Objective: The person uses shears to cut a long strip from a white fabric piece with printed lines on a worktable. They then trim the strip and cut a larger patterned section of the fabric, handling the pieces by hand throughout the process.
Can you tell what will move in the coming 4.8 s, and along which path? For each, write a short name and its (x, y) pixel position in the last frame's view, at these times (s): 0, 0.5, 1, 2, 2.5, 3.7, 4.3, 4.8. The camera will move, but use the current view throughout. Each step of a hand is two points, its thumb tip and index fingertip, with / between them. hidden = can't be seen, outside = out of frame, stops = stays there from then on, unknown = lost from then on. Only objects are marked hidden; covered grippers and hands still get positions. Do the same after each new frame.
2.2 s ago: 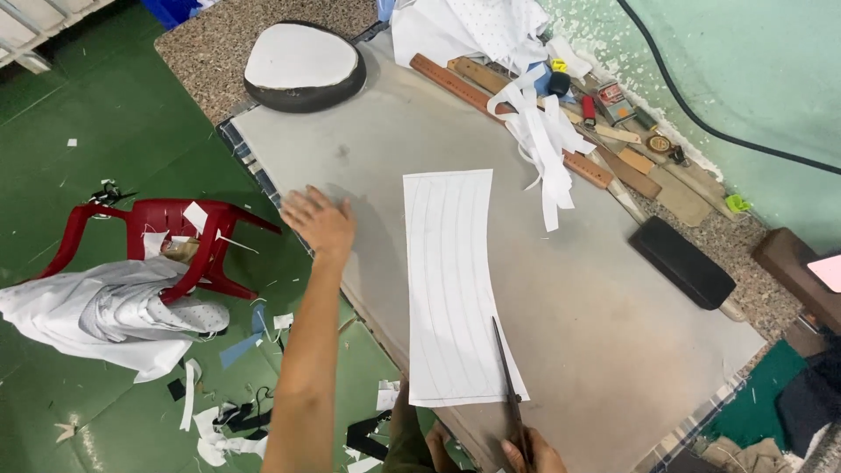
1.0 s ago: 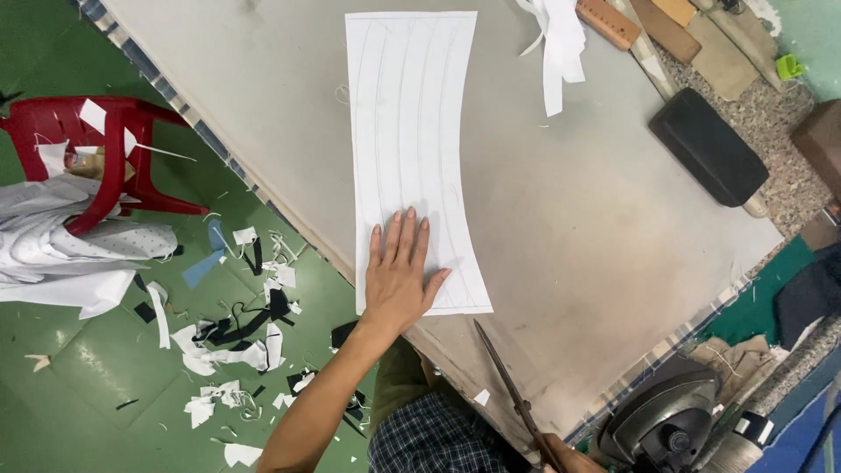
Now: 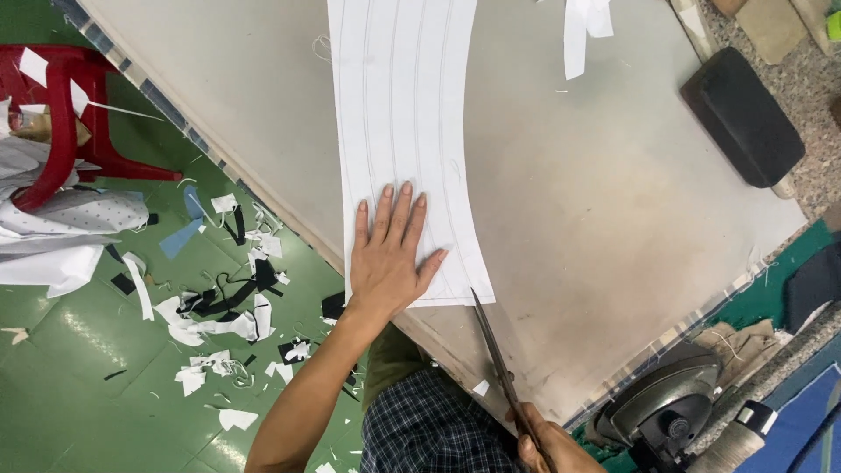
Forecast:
large dark tailor's shears: (506, 378) (495, 366) (496, 365) (488, 339) (487, 335) (475, 305) (471, 302) (463, 270)
left hand: (447, 250)/(423, 196) (446, 248)/(424, 195) (446, 247)/(423, 194) (440, 244)/(424, 195) (439, 244)/(423, 194) (434, 242)/(415, 191) (434, 242)/(415, 192) (428, 148)/(422, 90)
right hand: (517, 422)/(500, 425) (499, 417)/(497, 408) (498, 414)/(496, 420) (490, 381)/(499, 407) (498, 357)/(500, 406) (466, 351)/(469, 354) (462, 345)/(466, 369) (452, 316)/(449, 308)

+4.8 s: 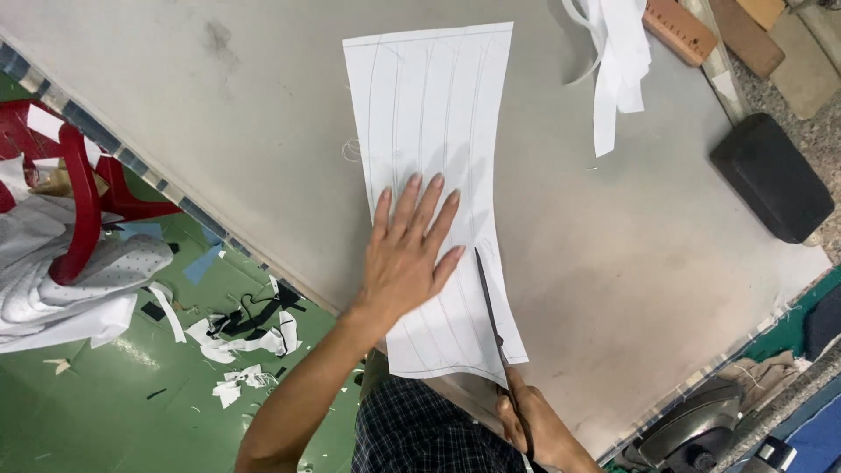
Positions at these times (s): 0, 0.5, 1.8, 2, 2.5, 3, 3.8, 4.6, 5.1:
large dark tailor's shears: (498, 342) (497, 339) (485, 311) (484, 311) (480, 279) (479, 276) (476, 257) (470, 239) (469, 232)
white lined fabric panel: (431, 204) (431, 200) (431, 193) (431, 193) (430, 185) (432, 175) (430, 167) (428, 155) (428, 154)
left hand: (463, 248)/(455, 197) (460, 224)/(459, 170) (454, 217)/(458, 166) (455, 216)/(458, 165) (452, 204)/(447, 149) (460, 130)/(470, 69) (460, 108)/(478, 53) (459, 99)/(478, 48) (459, 102)/(472, 40)
right hand: (494, 398)/(486, 375) (494, 389)/(497, 411) (476, 350)/(482, 375) (474, 353)/(477, 373) (472, 327)/(478, 349) (469, 324)/(478, 350) (470, 302)/(485, 334) (458, 278)/(452, 302) (460, 273)/(454, 296)

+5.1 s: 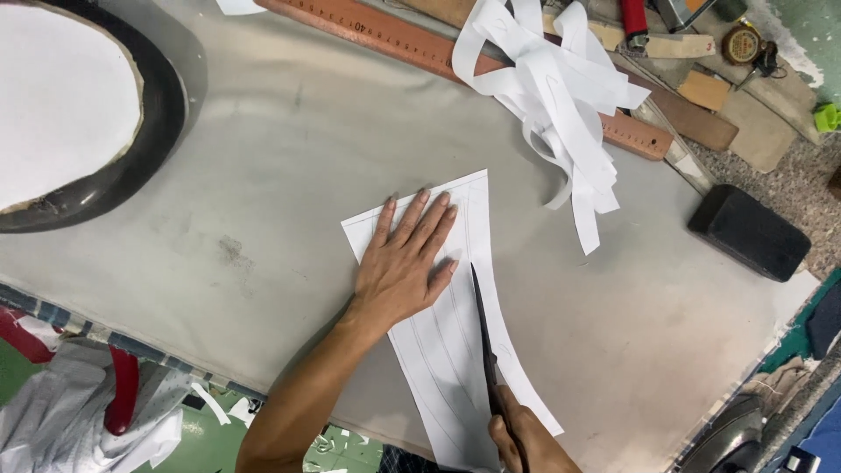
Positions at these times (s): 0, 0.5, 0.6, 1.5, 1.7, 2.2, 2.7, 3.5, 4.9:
large dark tailor's shears: (489, 359) (481, 329) (481, 328) (478, 314) (476, 298) (474, 293) (476, 285) (588, 363) (586, 454)
white lined fabric panel: (440, 318) (435, 315) (434, 316) (431, 313) (429, 312) (427, 313) (426, 312) (403, 317) (420, 324)
long curved white fabric strip: hidden hidden hidden hidden hidden hidden hidden (485, 310) (505, 339)
left hand: (456, 260)/(455, 207) (453, 258)/(451, 204) (453, 258)/(452, 204) (452, 258)/(446, 202) (450, 259)/(444, 202) (451, 258)/(444, 201) (452, 259)/(444, 202) (417, 211)/(390, 151) (516, 370)/(507, 327)
right hand: (491, 409)/(489, 423) (474, 379)/(483, 396) (473, 378)/(482, 396) (471, 366)/(475, 382) (466, 350)/(473, 365) (464, 346)/(473, 359) (474, 340)/(475, 352) (572, 413)/(571, 401) outside

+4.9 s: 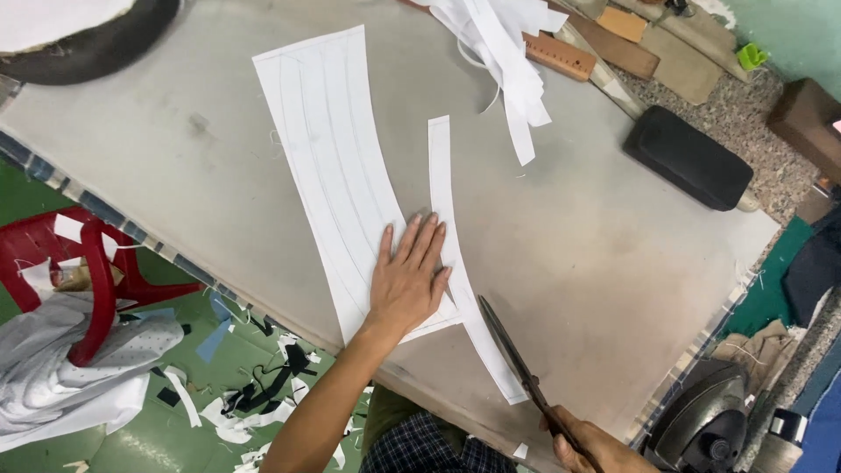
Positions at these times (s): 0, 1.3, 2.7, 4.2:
large dark tailor's shears: (530, 382) (489, 347) (548, 344) (431, 284)
white lined fabric panel: (352, 197) (348, 188) (352, 216) (342, 185)
long curved white fabric strip: (456, 269) (455, 255) (497, 282) (523, 272)
left hand: (450, 267)/(443, 224) (452, 265)/(444, 222) (478, 117)/(470, 111) (396, 260)/(389, 222)
right hand: (552, 437)/(536, 432) (490, 395)/(488, 404) (503, 386)/(525, 378) (427, 334)/(441, 357)

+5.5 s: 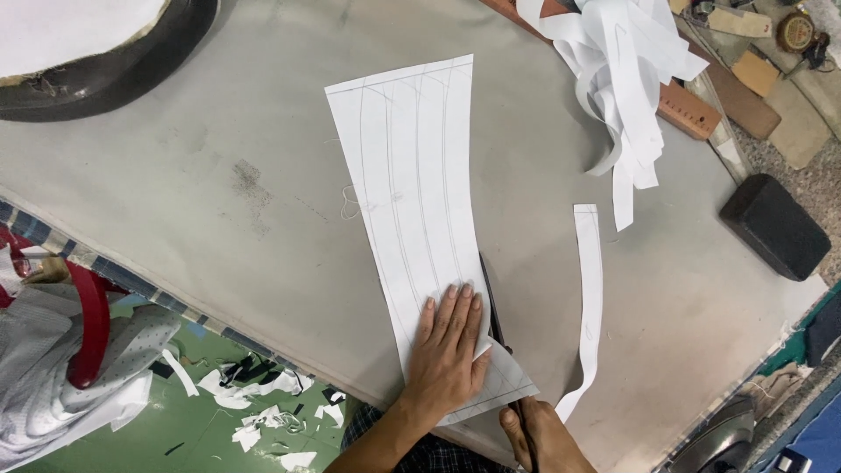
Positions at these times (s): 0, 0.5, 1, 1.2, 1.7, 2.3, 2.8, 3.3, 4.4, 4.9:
large dark tailor's shears: (502, 346) (499, 339) (496, 338) (541, 356) (598, 449) (612, 461) (578, 472) outside outside outside
white lined fabric panel: (424, 242) (423, 242) (423, 241) (415, 243) (376, 212) stops
long curved white fabric strip: (591, 318) (591, 318) (591, 318) (591, 318) (591, 318) (576, 286) (591, 326) (587, 320) (576, 335) (574, 338)
left hand: (493, 347)/(480, 297) (491, 351)/(479, 299) (504, 368)/(480, 299) (495, 333)/(479, 269) (585, 289)/(594, 238) (607, 400)/(621, 361) (604, 471)/(609, 421) outside/(563, 457) (579, 454)/(577, 450) (575, 448)/(574, 450)
right hand: (503, 409)/(514, 426) (496, 396)/(513, 419) (494, 396)/(486, 386) (529, 412)/(520, 407) outside/(563, 468) outside outside outside outside outside

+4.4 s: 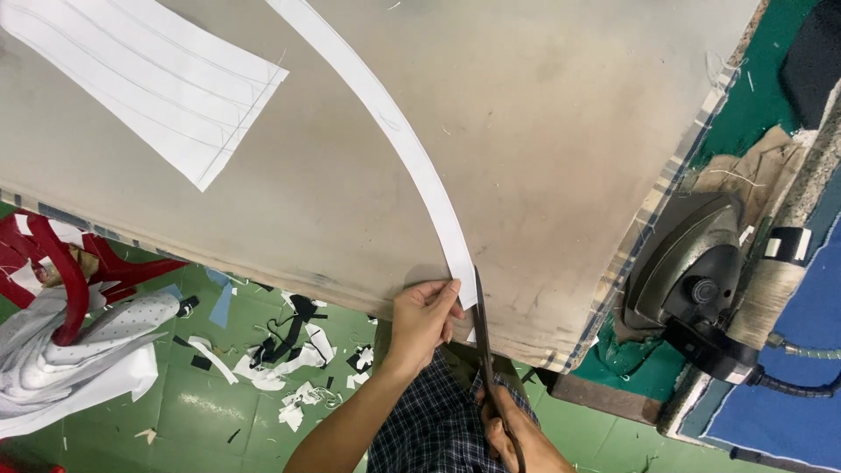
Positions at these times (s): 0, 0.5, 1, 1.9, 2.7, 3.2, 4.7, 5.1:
large dark tailor's shears: (485, 355) (481, 346) (484, 344) (492, 347) (499, 346) (490, 316) (494, 332) (496, 333)
long curved white fabric strip: (405, 142) (409, 150) (412, 152) (416, 154) (414, 152) (410, 148) (416, 159) (415, 157)
left hand: (458, 286)/(464, 287) (458, 283)/(463, 289) (458, 283)/(464, 288) (459, 283)/(466, 289) (458, 282)/(466, 289) (460, 289)/(465, 301) (446, 237)/(429, 184) (445, 236)/(427, 183)
right hand: (490, 410)/(476, 388) (477, 391)/(461, 382) (485, 379)/(461, 391) (495, 379)/(484, 410) (504, 391)/(500, 403) (494, 371)/(485, 363) (488, 380)/(489, 390) (489, 379)/(491, 390)

